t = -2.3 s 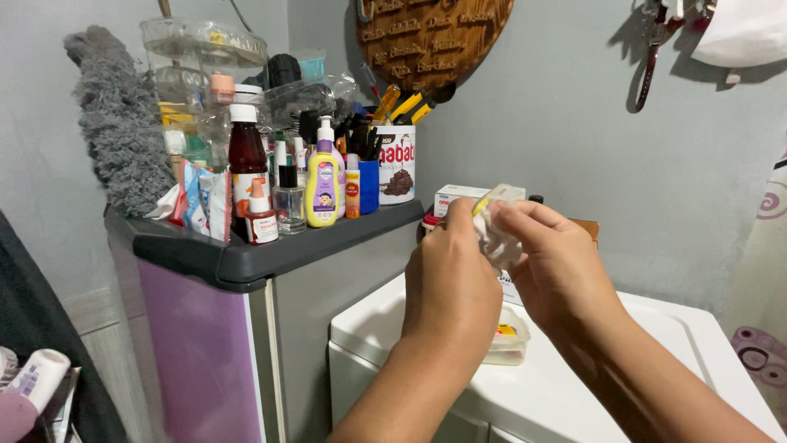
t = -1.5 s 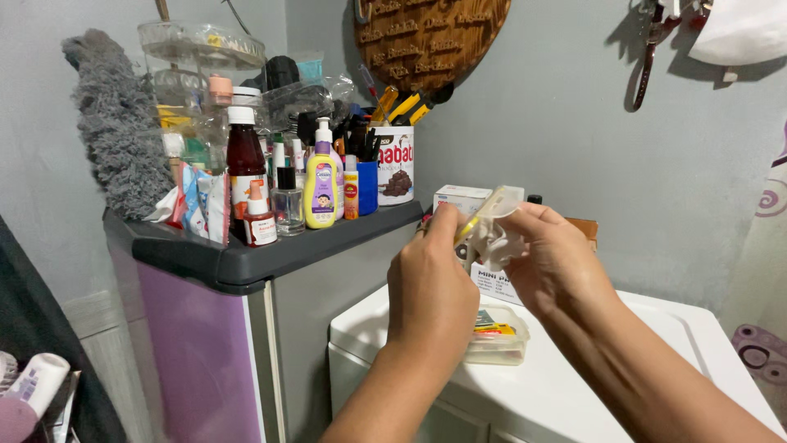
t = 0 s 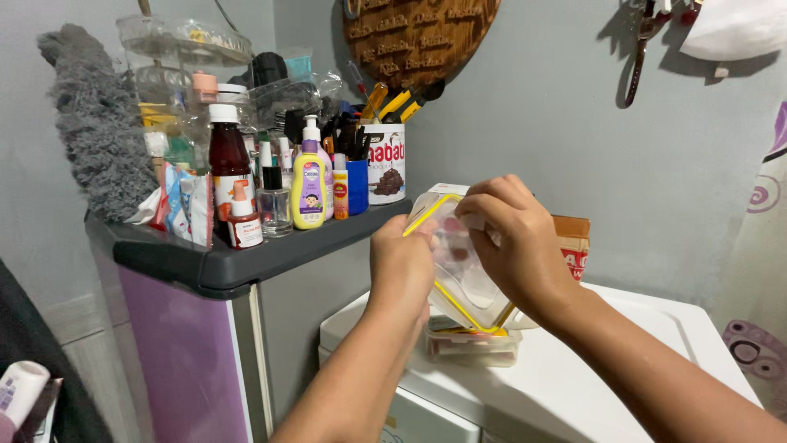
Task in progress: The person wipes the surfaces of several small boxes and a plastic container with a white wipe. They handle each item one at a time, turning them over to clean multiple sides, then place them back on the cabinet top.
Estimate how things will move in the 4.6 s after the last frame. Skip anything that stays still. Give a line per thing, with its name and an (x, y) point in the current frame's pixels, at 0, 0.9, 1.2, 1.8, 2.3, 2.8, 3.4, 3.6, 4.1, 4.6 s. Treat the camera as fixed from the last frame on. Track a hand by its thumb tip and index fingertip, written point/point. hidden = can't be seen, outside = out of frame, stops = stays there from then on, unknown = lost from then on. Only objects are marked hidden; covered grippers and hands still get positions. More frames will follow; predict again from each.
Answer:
clear plastic lid with yellow seal: (457, 261) (415, 229) (409, 229) (421, 239) (461, 236) (526, 243) (541, 245) (552, 245) (562, 255) (568, 268)
white wipe: (475, 221) (477, 289) (500, 238) (485, 265) (534, 279) (598, 297) (604, 301) (624, 299) (628, 321) (637, 339)
left hand: (429, 225)/(436, 225) (366, 214)/(360, 200) (361, 218)/(364, 201) (378, 228)/(385, 215) (418, 227)/(426, 218) (484, 228)/(493, 224) (500, 229)/(507, 227) (508, 225)/(520, 230) (518, 235)/(530, 237) (525, 248)/(534, 249)
right hand: (474, 221)/(465, 212) (479, 268)/(471, 272) (502, 232)/(500, 227) (485, 266)/(480, 255) (520, 279)/(516, 268) (587, 282)/(591, 278) (599, 277)/(600, 271) (627, 270)/(639, 263) (629, 296)/(638, 291) (634, 320)/(637, 311)

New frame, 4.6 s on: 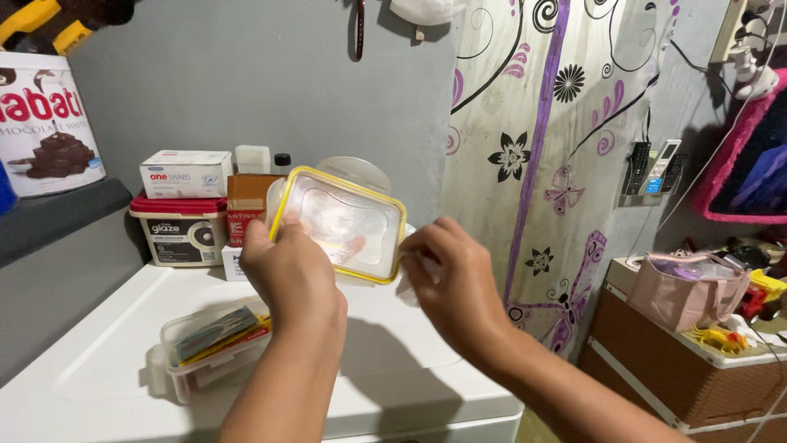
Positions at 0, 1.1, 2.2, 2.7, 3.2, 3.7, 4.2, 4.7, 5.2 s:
clear plastic lid with yellow seal: (341, 224) (369, 223) (329, 200) (267, 188) (287, 199) (256, 201) (277, 202) (225, 171) (214, 176)
white wipe: (412, 277) (444, 271) (412, 215) (362, 219) (359, 219) (338, 249) (339, 158) (328, 225) (312, 187)
left hand: (291, 213)/(301, 211) (318, 214)/(323, 209) (258, 201)/(216, 213) (244, 191)/(247, 168) (260, 207)/(273, 175) (226, 211)/(236, 183) (240, 211)/(256, 185) (199, 181)/(201, 150) (162, 144)/(150, 187)
right hand: (406, 260)/(407, 251) (439, 254)/(444, 246) (408, 204)/(405, 204) (367, 237)/(357, 217) (347, 211)/(337, 193) (340, 246)/(329, 231) (344, 138)/(329, 134) (344, 195)/(319, 202) (301, 204)/(299, 181)

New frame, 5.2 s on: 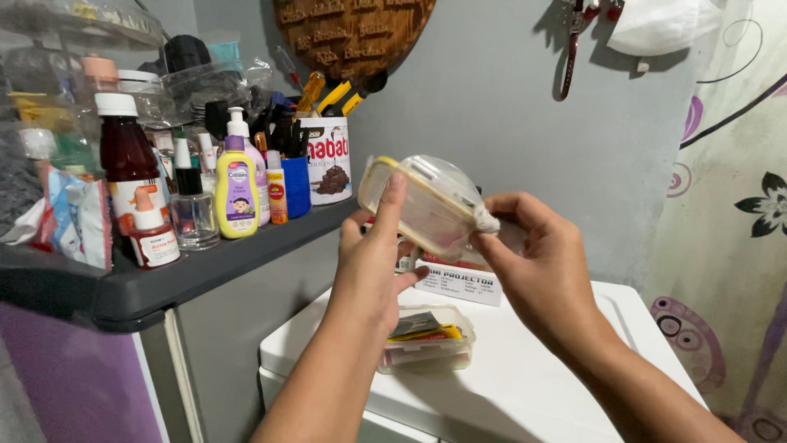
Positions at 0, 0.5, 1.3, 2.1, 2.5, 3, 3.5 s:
clear plastic lid with yellow seal: (422, 207) (380, 210) (389, 205) (397, 205) (410, 194) (402, 199) (407, 201)
white wipe: (487, 221) (420, 277) (410, 278) (411, 276) (425, 261) (403, 279) (455, 228)
left hand: (398, 186)/(385, 210) (378, 223)/(388, 179) (372, 207)/(394, 172) (382, 206)/(404, 175) (395, 192)/(422, 158) (387, 195)/(412, 171) (394, 195)/(422, 169)
right hand: (476, 233)/(478, 216) (442, 271)/(416, 265) (430, 277)/(408, 269) (425, 280)/(407, 273) (439, 254)/(420, 246) (411, 285)/(395, 266) (470, 223)/(448, 221)

